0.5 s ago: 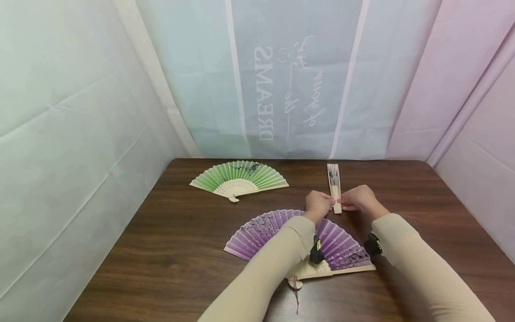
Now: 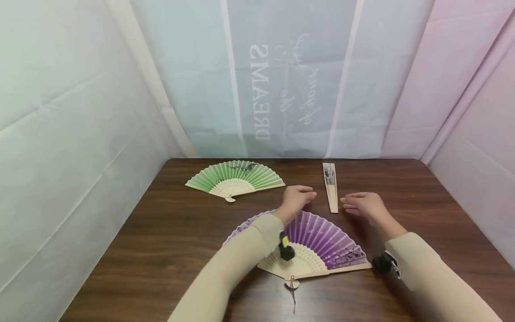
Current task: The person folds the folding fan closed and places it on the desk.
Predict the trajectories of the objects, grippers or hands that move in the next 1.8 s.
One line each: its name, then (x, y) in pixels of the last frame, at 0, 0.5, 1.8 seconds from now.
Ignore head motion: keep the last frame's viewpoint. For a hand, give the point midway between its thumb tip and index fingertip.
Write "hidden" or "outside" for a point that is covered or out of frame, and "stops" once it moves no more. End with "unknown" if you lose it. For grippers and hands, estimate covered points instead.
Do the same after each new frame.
left hand: (319, 193) (275, 198) (231, 227)
right hand: (350, 201) (351, 218) (337, 278)

